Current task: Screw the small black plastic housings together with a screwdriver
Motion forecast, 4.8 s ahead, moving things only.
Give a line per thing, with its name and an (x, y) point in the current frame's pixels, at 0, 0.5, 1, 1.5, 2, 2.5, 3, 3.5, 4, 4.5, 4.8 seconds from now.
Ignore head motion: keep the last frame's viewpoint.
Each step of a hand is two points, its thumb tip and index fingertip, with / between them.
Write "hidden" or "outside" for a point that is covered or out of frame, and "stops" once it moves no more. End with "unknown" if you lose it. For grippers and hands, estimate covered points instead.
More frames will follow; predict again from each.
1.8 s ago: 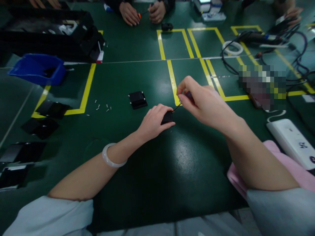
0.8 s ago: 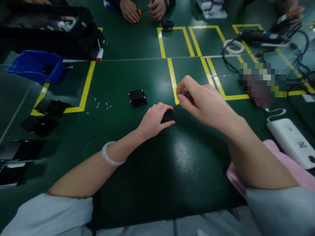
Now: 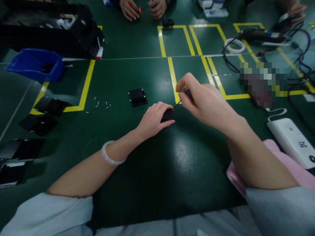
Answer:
small screwdriver with dark handle: (184, 98) (184, 98) (181, 95) (180, 93) (180, 90) (180, 93) (181, 95) stops
small black plastic housing: (167, 115) (167, 115) (163, 110) stops
right hand: (181, 95)/(175, 92) (180, 95)/(175, 92) (179, 95)/(174, 88) (177, 89)/(174, 87) (176, 86)/(174, 82) (175, 89)/(173, 85) (174, 90)/(175, 88) (175, 90)/(175, 88) (179, 89)/(175, 86) (175, 89)/(175, 90) (178, 88)/(175, 86)

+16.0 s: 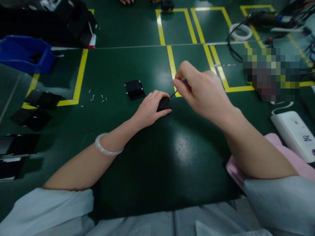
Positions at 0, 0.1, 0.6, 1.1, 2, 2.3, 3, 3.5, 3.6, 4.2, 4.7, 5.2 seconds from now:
right hand: (173, 81)/(175, 81) (176, 80)/(174, 78) (178, 82)/(173, 75) (173, 82)/(173, 78) (175, 80)/(175, 75) (179, 80)/(176, 73) (176, 79)/(176, 76) (178, 81)/(174, 74) (178, 80)/(175, 73) (176, 80)/(175, 78) (178, 81)/(174, 77) (179, 81)/(174, 74)

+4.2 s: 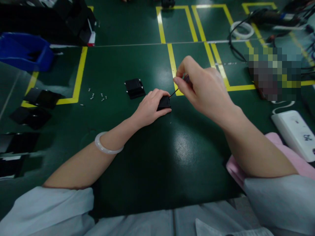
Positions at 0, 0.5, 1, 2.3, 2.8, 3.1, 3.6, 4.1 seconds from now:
right hand: (177, 78)/(176, 76) (179, 79)/(175, 75) (180, 80)/(175, 72) (176, 80)/(175, 75) (177, 80)/(175, 73) (178, 81)/(175, 73) (173, 84)/(172, 77) (173, 79)/(174, 76)

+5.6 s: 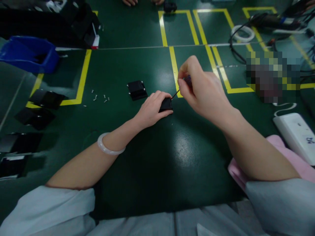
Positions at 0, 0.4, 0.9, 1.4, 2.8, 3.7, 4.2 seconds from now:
right hand: (179, 81)/(176, 78) (177, 82)/(174, 80) (176, 80)/(175, 80) (172, 78)/(170, 76) (176, 74)/(174, 77) (174, 76)/(176, 81) (177, 76)/(175, 78)

